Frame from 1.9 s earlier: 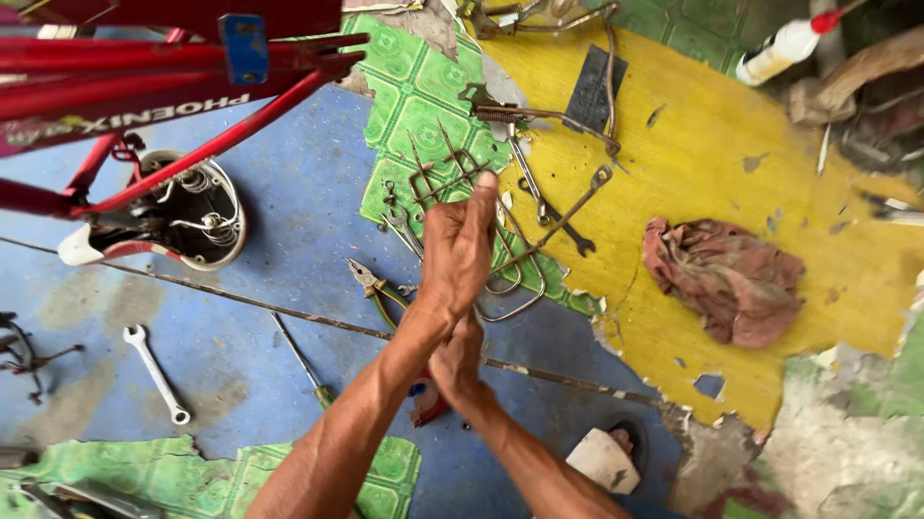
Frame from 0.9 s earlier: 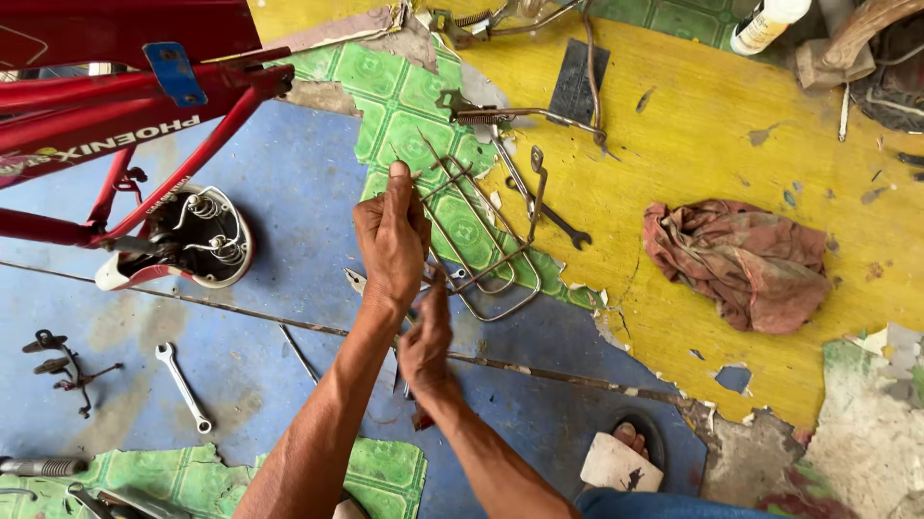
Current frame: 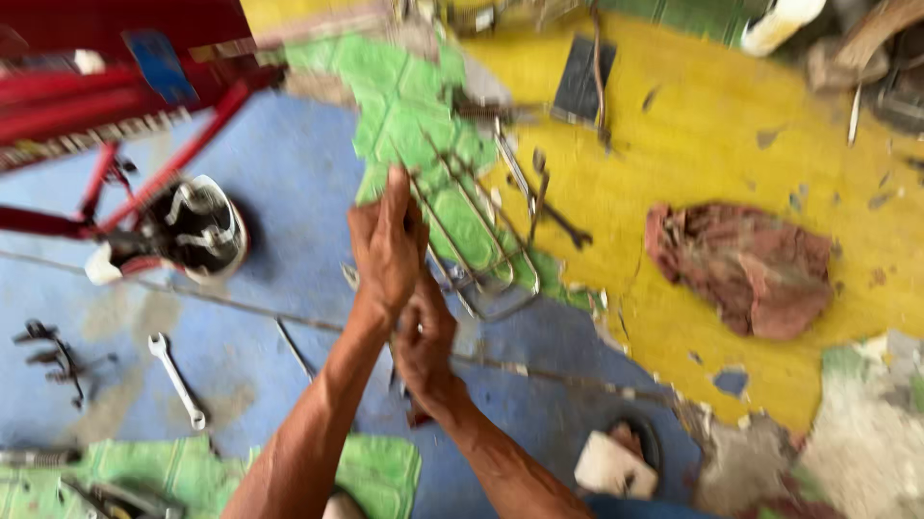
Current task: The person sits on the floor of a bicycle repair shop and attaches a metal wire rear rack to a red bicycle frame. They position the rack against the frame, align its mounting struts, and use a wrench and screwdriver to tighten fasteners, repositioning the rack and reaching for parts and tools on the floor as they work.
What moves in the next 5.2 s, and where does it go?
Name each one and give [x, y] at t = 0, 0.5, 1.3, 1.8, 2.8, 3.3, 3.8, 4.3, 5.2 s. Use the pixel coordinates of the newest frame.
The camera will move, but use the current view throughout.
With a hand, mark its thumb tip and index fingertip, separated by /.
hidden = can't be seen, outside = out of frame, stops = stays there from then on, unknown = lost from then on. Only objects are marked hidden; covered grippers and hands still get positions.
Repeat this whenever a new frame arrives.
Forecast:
right hand: [409, 302]/[415, 267] [380, 317]/[415, 274] [384, 316]/[398, 282] [410, 302]/[411, 263] [410, 300]/[415, 260] [408, 295]/[406, 268] [390, 305]/[406, 263] [366, 312]/[396, 271] [409, 297]/[412, 258]

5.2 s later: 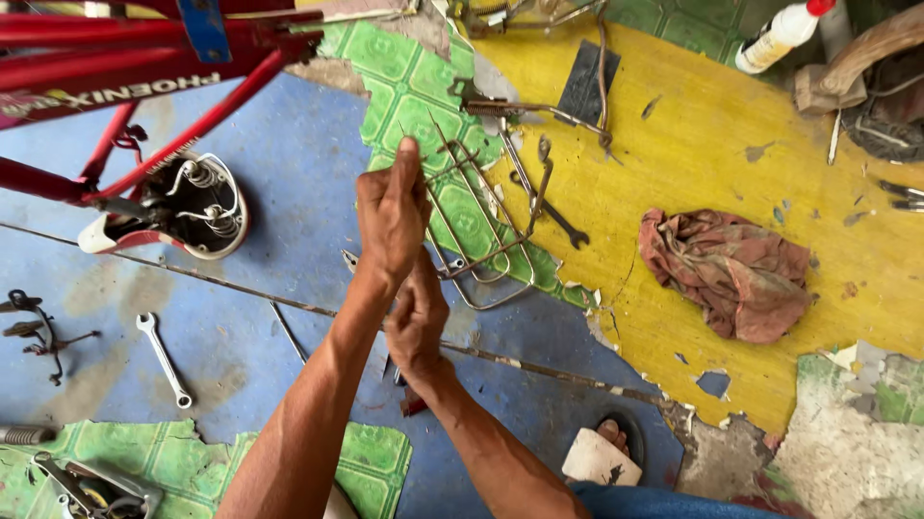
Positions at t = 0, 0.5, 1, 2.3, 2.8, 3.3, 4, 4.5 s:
left hand: [403, 142]/[408, 208] [397, 143]/[404, 208] [389, 146]/[397, 211] [396, 143]/[407, 208] [392, 143]/[400, 207] [388, 140]/[394, 200] [372, 141]/[381, 205] [381, 139]/[391, 201]
right hand: [414, 282]/[419, 243] [418, 287]/[418, 246] [412, 293]/[415, 246] [417, 279]/[410, 244] [364, 292]/[401, 245] [375, 290]/[405, 240] [385, 288]/[402, 231] [366, 282]/[387, 233]

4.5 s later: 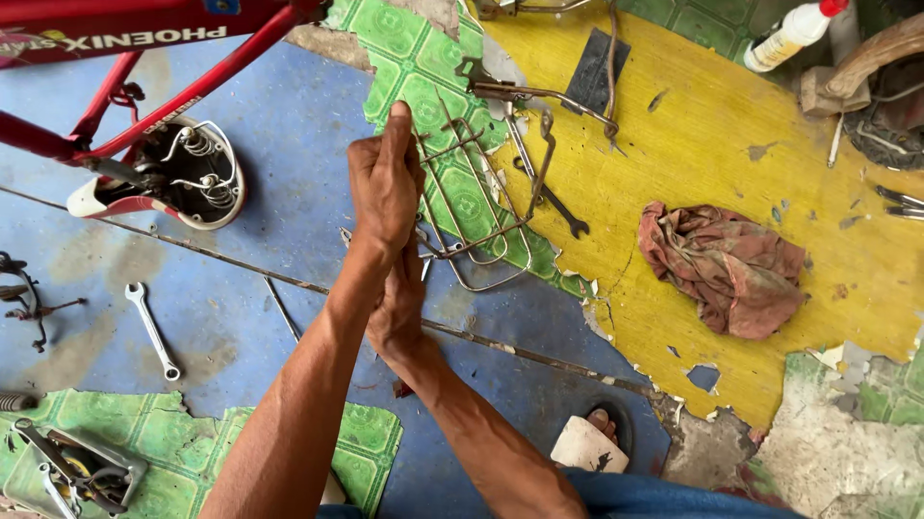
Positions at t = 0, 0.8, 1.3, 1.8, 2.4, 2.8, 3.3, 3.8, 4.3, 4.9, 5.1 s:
dirty reddish rag: [725, 267] [725, 267] [725, 267] [725, 267] [725, 267] [725, 267] [725, 267] [725, 267] [706, 248] [403, 266] [419, 268]
small piece of sandpaper: hidden hidden hidden hidden hidden hidden [427, 243] [487, 265] stops
left hand: [392, 110]/[398, 176] [350, 113]/[354, 181] [306, 127]/[310, 194] [245, 148]/[264, 213] [228, 164]/[251, 227] [246, 158]/[264, 220] [365, 125]/[366, 190] [422, 118]/[422, 188] [425, 115]/[429, 180] [423, 111]/[438, 173] [418, 108]/[442, 172]
right hand: [369, 258]/[394, 209] [385, 250]/[382, 197] [365, 256]/[356, 204] [354, 273]/[349, 215] [333, 277]/[317, 227] [343, 280]/[329, 231] [443, 273]/[436, 233] [632, 221]/[661, 206] [712, 223]/[751, 217] [415, 242]/[426, 194] [428, 259]/[429, 226]

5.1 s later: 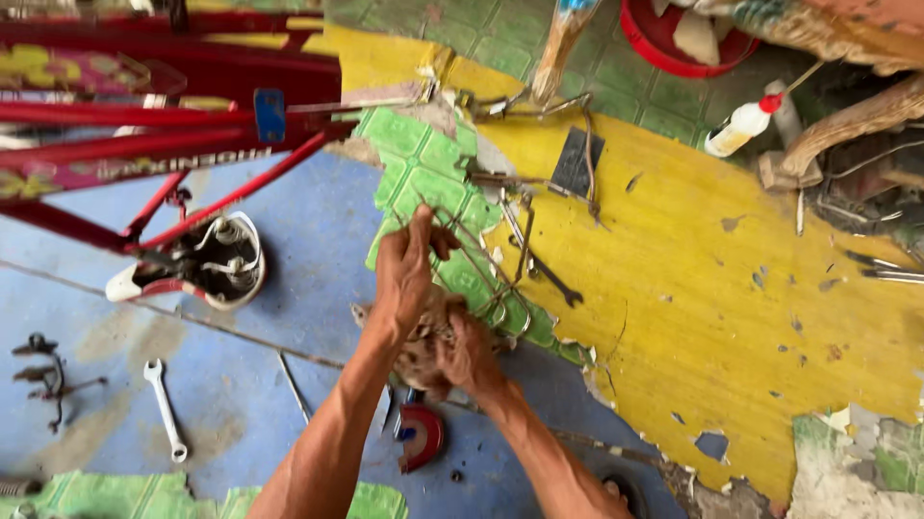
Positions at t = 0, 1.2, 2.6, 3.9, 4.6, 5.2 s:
metal wire bicycle rack: [474, 271] [468, 276] [446, 273] [450, 279] [454, 281] [467, 279]
dirty reddish rag: [427, 343] [676, 328] stops
small piece of sandpaper: [490, 338] [490, 338] [420, 331] [404, 340] [425, 310] [427, 307]
left hand: [426, 205]/[447, 256] [423, 208]/[444, 261] [256, 293]/[302, 328] [265, 294]/[307, 329] [357, 239]/[388, 287] [418, 211]/[432, 267]
right hand: [435, 333]/[436, 303] [627, 300]/[647, 258] [439, 316]/[439, 314] [397, 335]/[397, 323] [428, 335]/[427, 313] [428, 324]/[425, 299]

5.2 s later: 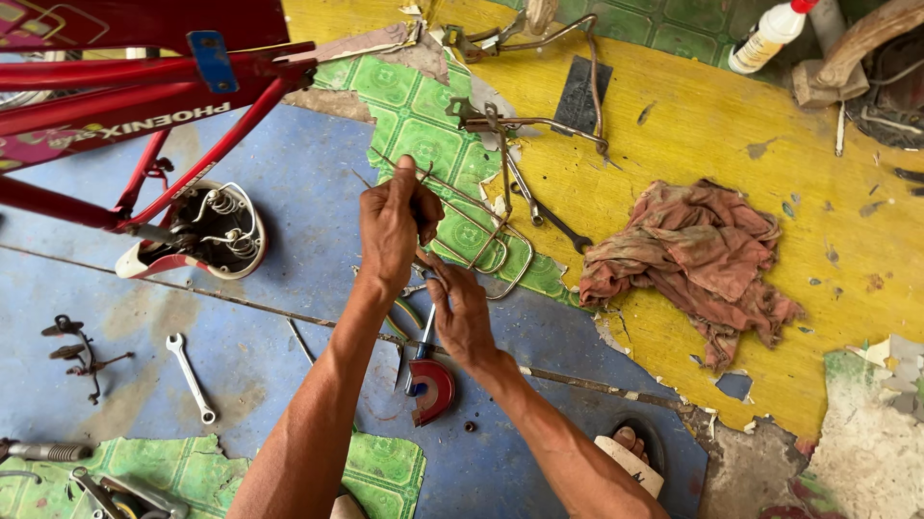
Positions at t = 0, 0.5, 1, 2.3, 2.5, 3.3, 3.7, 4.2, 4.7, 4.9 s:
left hand: [401, 157]/[424, 217] [387, 159]/[397, 217] [380, 163]/[389, 222] [371, 163]/[383, 224] [373, 165]/[387, 223] [373, 166]/[388, 226] [372, 165]/[386, 224] [372, 165]/[386, 224] [412, 172]/[428, 226] [416, 178]/[432, 227]
right hand: [429, 278]/[425, 253] [425, 290]/[431, 261] [420, 290]/[420, 256] [411, 299]/[420, 260] [409, 297]/[410, 262] [412, 299]/[415, 262] [412, 295]/[412, 261] [417, 285]/[410, 260] stops

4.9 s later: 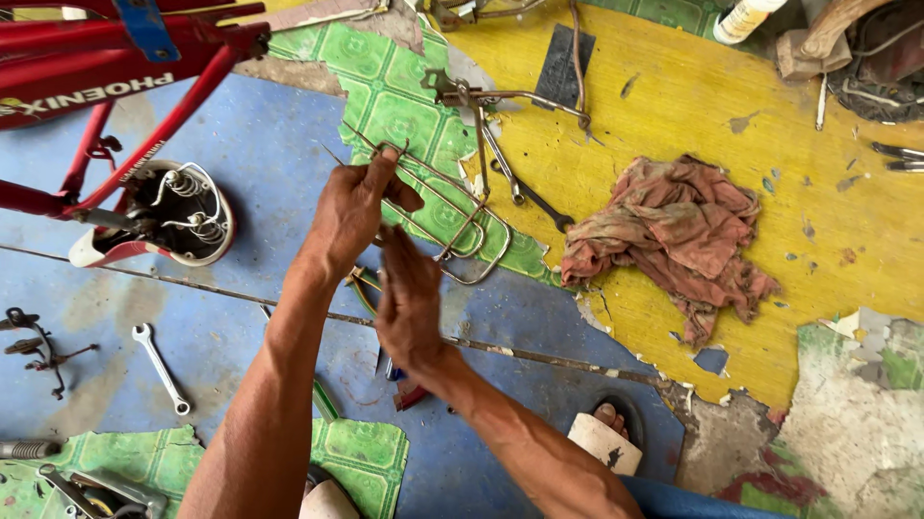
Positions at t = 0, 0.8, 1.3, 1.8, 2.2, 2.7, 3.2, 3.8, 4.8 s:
left hand: [388, 153]/[408, 205] [388, 148]/[412, 197] [388, 149]/[412, 195] [388, 146]/[414, 190] [387, 145]/[416, 186] stops

